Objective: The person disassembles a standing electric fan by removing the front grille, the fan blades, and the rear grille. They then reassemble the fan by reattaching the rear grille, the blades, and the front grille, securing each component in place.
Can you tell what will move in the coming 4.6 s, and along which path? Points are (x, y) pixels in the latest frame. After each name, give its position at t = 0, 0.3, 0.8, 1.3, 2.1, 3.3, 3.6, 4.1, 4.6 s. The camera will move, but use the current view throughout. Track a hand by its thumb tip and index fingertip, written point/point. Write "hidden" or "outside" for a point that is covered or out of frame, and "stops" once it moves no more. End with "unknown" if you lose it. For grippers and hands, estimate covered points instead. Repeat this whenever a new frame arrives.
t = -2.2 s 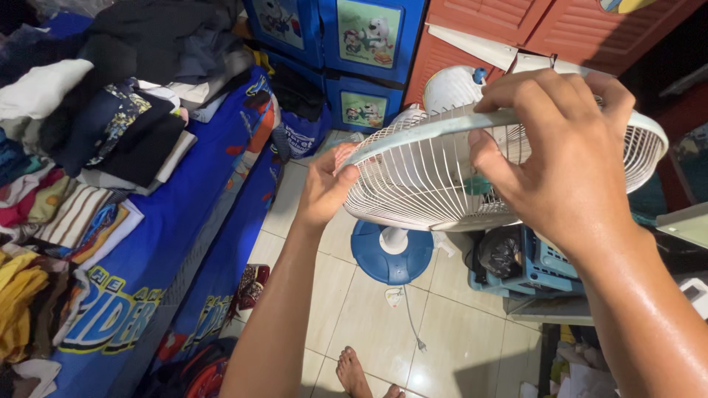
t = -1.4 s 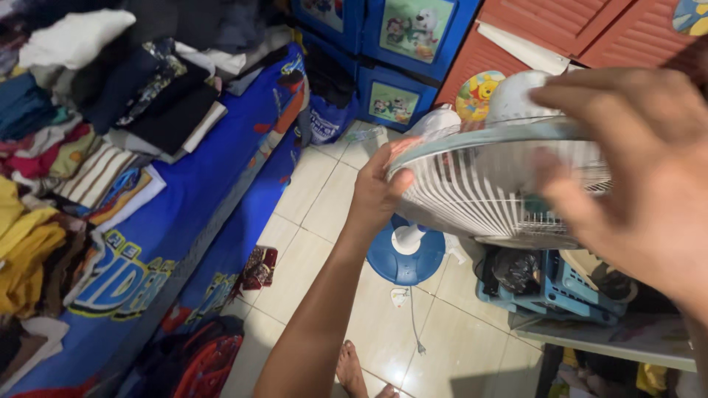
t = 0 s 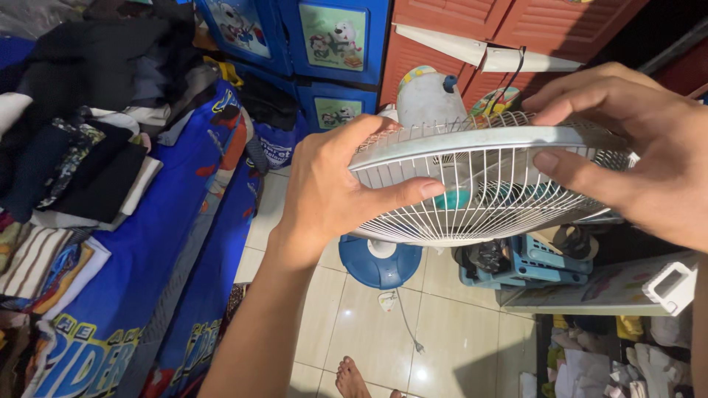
white wire front fan grille: (476, 199) (477, 201) (480, 203) (477, 202) (476, 202) (460, 202) stops
left hand: (435, 190)/(393, 122) (439, 192)/(396, 123) (434, 192)/(393, 128) (425, 193)/(391, 130) (425, 194)/(391, 134) (435, 184)/(400, 139) (429, 182)/(395, 131) (375, 213)/(340, 129) (374, 223)/(341, 140)
right hand: (542, 159)/(541, 121) (539, 160)/(544, 135) (551, 153)/(536, 132) (548, 155)/(531, 134) (551, 179)/(513, 133) (489, 183)/(475, 125) (512, 225)/(504, 103) (527, 232)/(549, 124) (550, 236)/(567, 166)

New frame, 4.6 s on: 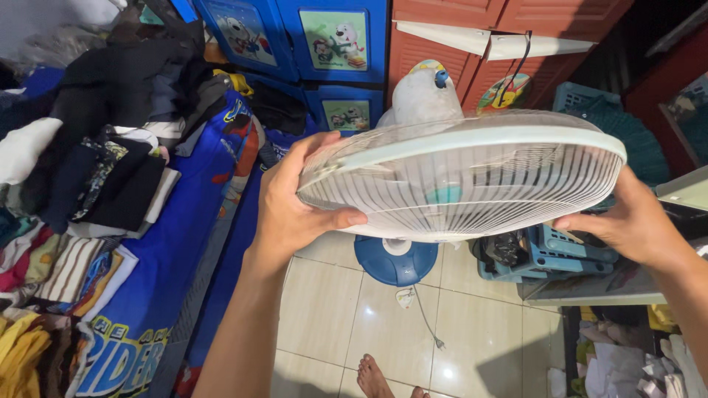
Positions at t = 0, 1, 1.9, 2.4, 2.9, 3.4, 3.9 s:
white wire front fan grille: (454, 193) (445, 206) (445, 194) (446, 196) (441, 189) (446, 188) (443, 146)
standing fan with blue base: (436, 166) (431, 170) (428, 166) (425, 162) (427, 157) (434, 161) (435, 148)
left hand: (367, 218)/(333, 139) (387, 219)/(352, 137) (359, 226)/(311, 146) (380, 215)/(334, 133) (347, 222)/(294, 148) (349, 213)/(297, 139) (315, 160)/(284, 121)
right hand: (556, 226)/(572, 154) (504, 218)/(536, 123) (577, 236)/(616, 138) (515, 212)/(563, 108) (536, 224)/(563, 157) (546, 221)/(593, 138) (574, 176)/(604, 94)

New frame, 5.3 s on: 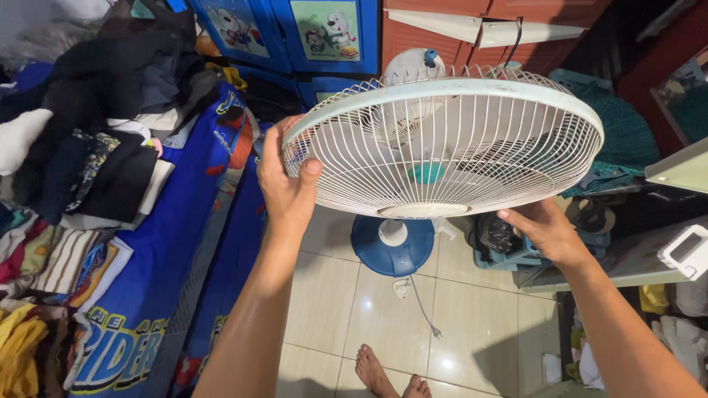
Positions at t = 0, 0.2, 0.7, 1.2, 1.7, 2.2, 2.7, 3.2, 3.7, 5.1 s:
white wire front fan grille: (437, 157) (434, 162) (411, 175) (411, 175) (411, 175) (411, 175) (411, 175) (411, 175) (402, 190) (395, 196)
standing fan with blue base: (419, 144) (417, 148) (403, 162) (403, 162) (403, 162) (403, 162) (403, 162) (403, 162) (408, 162) (399, 176)
left hand: (318, 165)/(298, 122) (312, 172)/(292, 123) (267, 206)/(251, 167) (340, 296)/(303, 263) (315, 380)/(273, 321) outside outside (405, 341)/(332, 269) (424, 208)/(400, 196) (403, 200)/(391, 206)
right hand: (503, 213)/(506, 183) (502, 216)/(501, 192) (488, 240)/(509, 195) (470, 313)/(524, 258) outside/(511, 363) outside outside (500, 366)/(587, 291) (507, 191)/(514, 143) (501, 202)/(485, 171)

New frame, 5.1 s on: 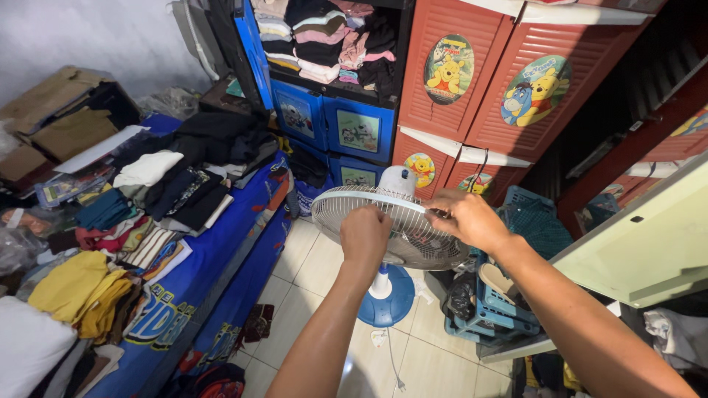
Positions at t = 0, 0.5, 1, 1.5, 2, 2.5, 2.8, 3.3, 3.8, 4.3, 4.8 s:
white wire front fan grille: (387, 232) (391, 236) (389, 234) (391, 235) (390, 234) (390, 235) (388, 235) (388, 247) (388, 271) (377, 284) (362, 280)
left hand: (387, 217)/(381, 221) (388, 221)/(378, 216) (387, 223)/(379, 219) (394, 227)/(387, 226) (396, 226)/(388, 230) (394, 229)/(386, 231) (390, 233)/(383, 234) (386, 239)/(378, 240) (379, 258)/(367, 251) (293, 250)/(284, 249) (228, 252)/(266, 251)
right hand: (430, 223)/(425, 208) (428, 221)/(426, 210) (427, 214)/(422, 203) (396, 214)/(395, 197) (396, 215)/(397, 204) (396, 208)/(394, 200) (400, 201)/(400, 192) (394, 226)/(398, 213) (418, 246)/(414, 248) (463, 246)/(454, 249) (456, 274)/(452, 286)

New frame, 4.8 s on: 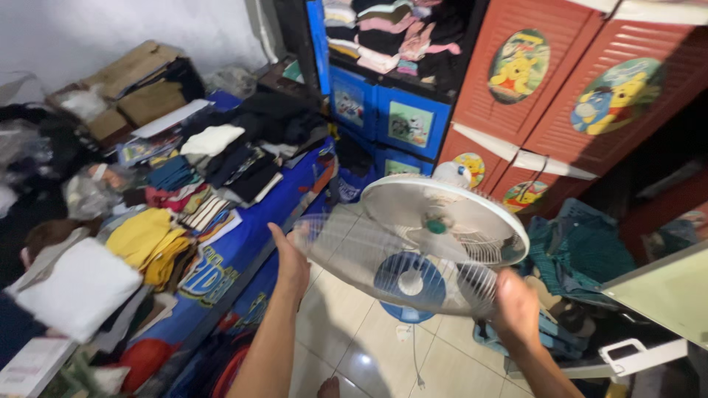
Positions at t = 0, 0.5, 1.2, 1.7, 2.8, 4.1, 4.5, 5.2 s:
white wire front fan grille: (398, 268) (343, 291) (337, 310) (347, 311) (342, 288) stops
teal blade cap: (436, 227) (436, 227) (436, 227) (436, 227) (436, 227) (442, 213) stops
left hand: (275, 222)/(308, 227) (258, 276)/(262, 254) (300, 303)/(276, 284) (318, 315)/(301, 298) (339, 299)/(328, 285) (391, 202)/(389, 202) stops
right hand: (501, 274)/(493, 286) (446, 305)/(442, 302) (352, 354)/(345, 359) (364, 330)/(381, 330) (369, 302)/(369, 301) (448, 217)/(444, 223) (451, 220)/(439, 223) (448, 220)/(442, 228)

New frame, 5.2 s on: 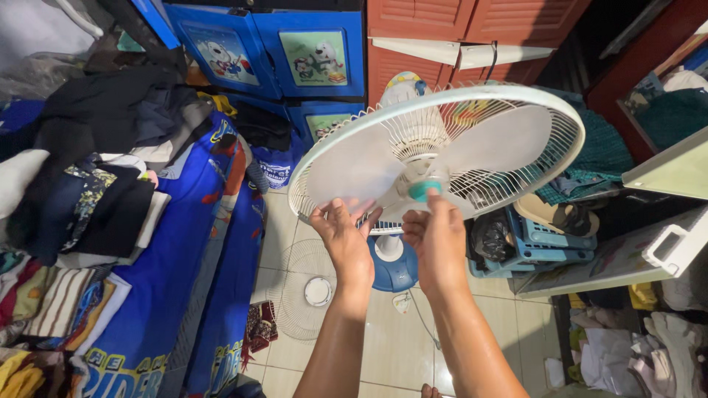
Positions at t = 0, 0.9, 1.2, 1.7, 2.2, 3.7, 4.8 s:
teal blade cap: (425, 190) (426, 191) (425, 193) (440, 208) (424, 227) (320, 284) (320, 284)
left hand: (337, 203)/(335, 202) (340, 202)/(337, 201) (340, 203)/(337, 202) (341, 204)/(338, 203) (342, 205)/(337, 203) (304, 343)/(301, 338) (383, 202)/(367, 196)
right hand: (435, 195)/(429, 209) (446, 206)/(438, 205) (432, 209)/(422, 211) (420, 210)/(425, 212) (437, 215)/(415, 218) (333, 313)/(336, 312) (457, 203)/(473, 183)

